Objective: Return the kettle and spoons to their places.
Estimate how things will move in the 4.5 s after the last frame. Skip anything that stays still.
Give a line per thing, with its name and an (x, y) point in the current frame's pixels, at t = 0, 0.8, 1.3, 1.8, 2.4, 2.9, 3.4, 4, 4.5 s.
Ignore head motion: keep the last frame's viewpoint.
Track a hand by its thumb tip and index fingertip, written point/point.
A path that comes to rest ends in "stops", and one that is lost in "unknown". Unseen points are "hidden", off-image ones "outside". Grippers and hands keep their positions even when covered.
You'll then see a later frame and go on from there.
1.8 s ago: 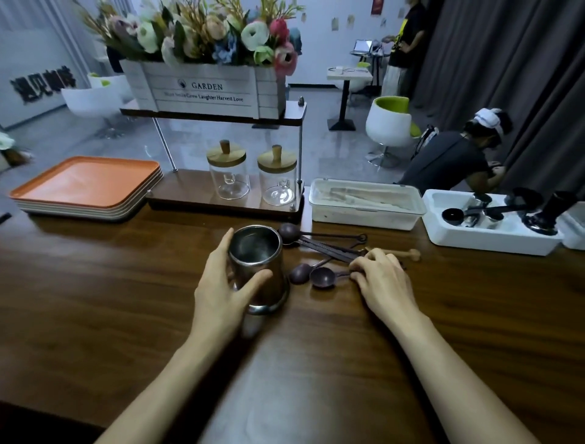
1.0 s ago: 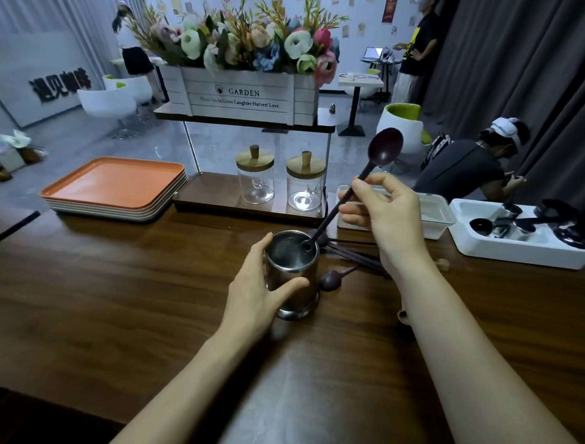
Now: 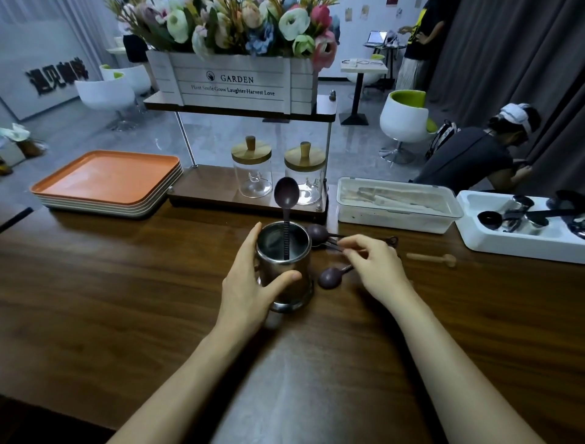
long dark plastic spoon: (347, 238) (348, 238) (352, 250) (346, 236) (307, 211) (295, 237) (273, 234) stops
long reddish-brown plastic spoon: hidden hidden hidden hidden hidden hidden (346, 262) (345, 256) (337, 208)
left hand: (299, 276)/(261, 222) (300, 274)/(261, 225) (301, 274)/(261, 224) (301, 274)/(259, 223) (295, 273)/(268, 227) (299, 270)/(264, 220) (301, 267)/(265, 222) (301, 271)/(260, 222) (289, 264)/(263, 224)
right hand: (346, 248)/(337, 243) (344, 240)/(338, 234) (341, 251)/(342, 246) (336, 227)/(338, 228) (323, 192)/(320, 195) (303, 221)/(303, 227) (338, 266)/(329, 259) (337, 253)/(332, 239) (330, 182)/(323, 188)

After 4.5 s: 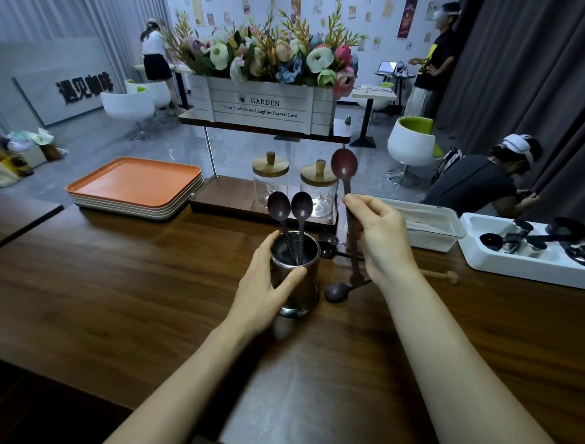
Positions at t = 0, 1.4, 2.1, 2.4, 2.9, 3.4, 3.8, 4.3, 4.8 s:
stainless steel cup: (295, 274) (292, 266) (292, 267) (293, 267) (293, 268) (293, 267) (293, 267) (292, 265) (286, 264)
long reddish-brown plastic spoon: (350, 218) (298, 235) stops
long dark plastic spoon: (365, 283) (364, 282) (361, 276) (360, 294) (364, 276) (366, 211) (325, 219) (307, 235) (301, 234)
long dark plastic spoon: hidden hidden (358, 262) (358, 262) (358, 262) (358, 262) (358, 262) (350, 273) (342, 282)
left hand: (304, 266)/(281, 229) (310, 264)/(275, 222) (309, 264)/(276, 225) (309, 263)/(276, 225) (310, 265)/(277, 225) (304, 259)/(277, 224) (303, 261)/(274, 223) (294, 256)/(274, 224) (297, 258)/(269, 231)
right hand: (345, 195)/(338, 200) (356, 275)/(347, 273) (350, 262)/(350, 264) (360, 287)/(341, 287) (355, 278)/(353, 275) (372, 203)/(370, 209) (332, 208)/(327, 218) (316, 233)/(314, 237) (334, 273)/(336, 267)

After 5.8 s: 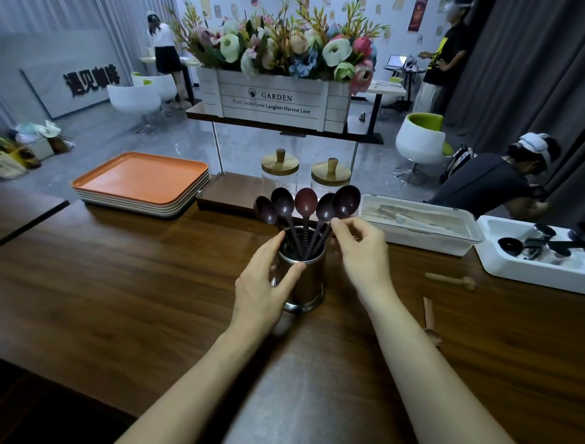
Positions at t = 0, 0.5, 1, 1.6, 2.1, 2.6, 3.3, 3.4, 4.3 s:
stainless steel cup: (302, 270) (304, 269) (304, 270) (309, 268) (306, 268) (276, 258) (223, 177) (224, 176) (226, 171)
long dark plastic spoon: (381, 277) (373, 277) (368, 278) (372, 211) (330, 237) (294, 236) hidden hidden hidden
left hand: (299, 263)/(284, 231) (306, 264)/(293, 242) (307, 266)/(293, 240) (307, 261)/(296, 236) (309, 260)/(297, 239) (265, 252)/(254, 229) (207, 166)/(207, 152) (208, 164)/(209, 151) (261, 170)/(256, 157)
right hand: (334, 219)/(329, 230) (337, 228)/(335, 243) (356, 273)/(358, 262) (385, 201)/(377, 209) (328, 235)/(333, 242) (276, 257)/(284, 238) (211, 164)/(224, 152) (212, 162)/(226, 149) (268, 180)/(297, 172)

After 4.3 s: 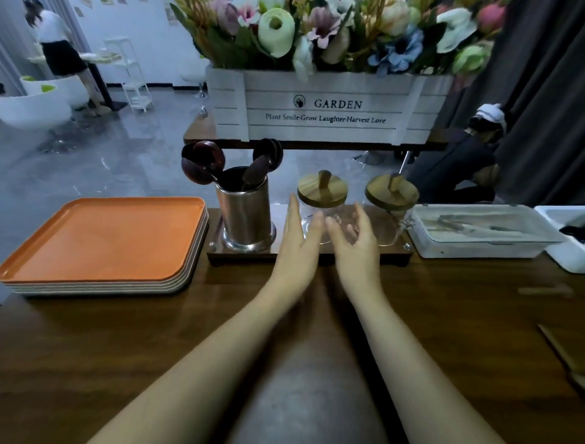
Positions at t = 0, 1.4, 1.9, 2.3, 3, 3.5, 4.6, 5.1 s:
glass jar with handle: (321, 222) (517, 366) (513, 366) (500, 344) (502, 349) (514, 358) (501, 350) (502, 350)
round wooden lid with knob: (322, 189) (558, 338) (565, 341) outside (567, 321) (567, 321) (509, 304) (552, 288)
small wooden scoop: (562, 355) (562, 355) (562, 355) (562, 355) (544, 351) (528, 336) (310, 223) (310, 223)
left hand: (321, 209)/(296, 188) outside/(487, 303) outside/(505, 295) (581, 372)/(486, 292) outside/(507, 309) outside/(519, 316) outside/(504, 308) outside/(493, 303)
right hand: (327, 220)/(354, 199) outside/(566, 295) (557, 330)/(549, 325) outside (549, 310)/(539, 301) (572, 340)/(547, 301) (530, 298)/(515, 278) (571, 281)/(554, 273)

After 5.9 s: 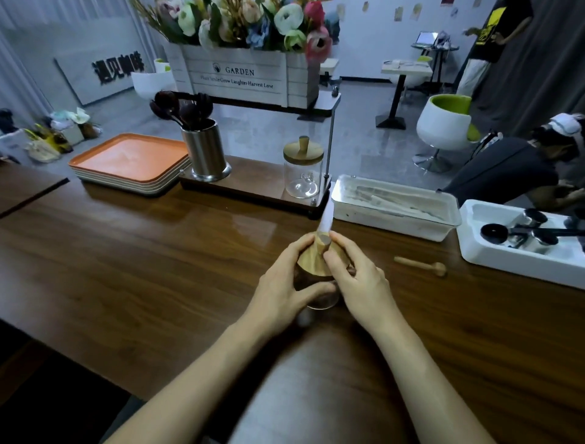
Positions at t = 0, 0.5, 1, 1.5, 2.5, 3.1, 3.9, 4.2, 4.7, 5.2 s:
glass jar with handle: (321, 285) (256, 200) (251, 168) stops
round wooden lid with knob: (322, 256) (253, 169) (246, 142) stops
glass jar with handle: (303, 177) (303, 177) (303, 177) (303, 177) (297, 191) (336, 281) (336, 309) stops
round wooden lid with knob: (303, 151) (303, 151) (303, 151) (303, 151) (294, 157) (340, 247) (341, 281) (340, 284) (339, 285) (338, 280)
left hand: (336, 285)/(317, 233) (243, 187)/(238, 171) (238, 149)/(230, 133) (229, 161)/(222, 151) (271, 165)/(282, 155) (327, 284)/(315, 237) (354, 313)/(328, 245) (354, 318)/(330, 247) (351, 315)/(337, 259) (355, 317)/(318, 237)
right hand: (327, 255)/(330, 230) (253, 177)/(263, 168) (239, 146)/(261, 139) (243, 168)/(258, 157) (293, 177)/(316, 155) (332, 278)/(356, 229) (331, 313)/(354, 253) (334, 289)/(346, 251) (333, 278)/(332, 266) (333, 272)/(333, 271)

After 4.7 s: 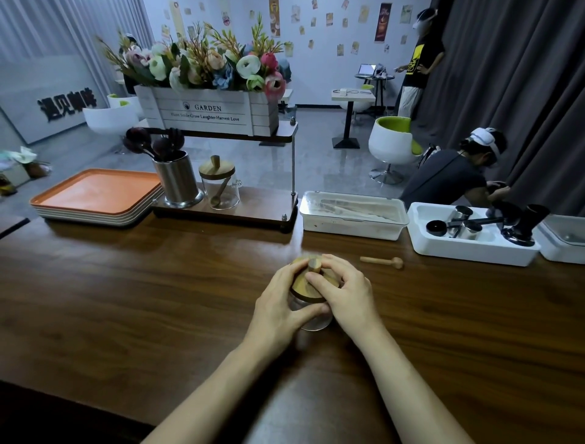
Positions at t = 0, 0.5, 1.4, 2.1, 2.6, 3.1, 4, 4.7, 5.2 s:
glass jar with handle: (313, 308) (311, 306) (315, 291) (318, 289) (318, 290) (317, 294) (316, 294) (317, 293) (318, 302)
round wooden lid with knob: (314, 278) (313, 274) (339, 262) (340, 265) (340, 265) (340, 265) (340, 265) (336, 260) (318, 270)
small wooden scoop: (382, 262) (382, 262) (382, 262) (383, 268) (373, 257) (333, 267) (324, 282) (322, 286) hidden
left hand: (328, 307)/(311, 260) (331, 306)/(292, 241) (330, 305)/(305, 256) (336, 304)/(308, 255) (334, 302)/(305, 256) (334, 305)/(305, 259) (335, 306)/(305, 259) (335, 305)/(305, 259) (338, 307)/(292, 245)
right hand: (309, 277)/(307, 266) (308, 271)/(308, 270) (335, 262)/(339, 262) (368, 263)/(372, 266) (370, 249)/(357, 222) (349, 246)/(349, 239) (335, 268)/(325, 262) (337, 256)/(338, 252) (318, 268)/(316, 257)

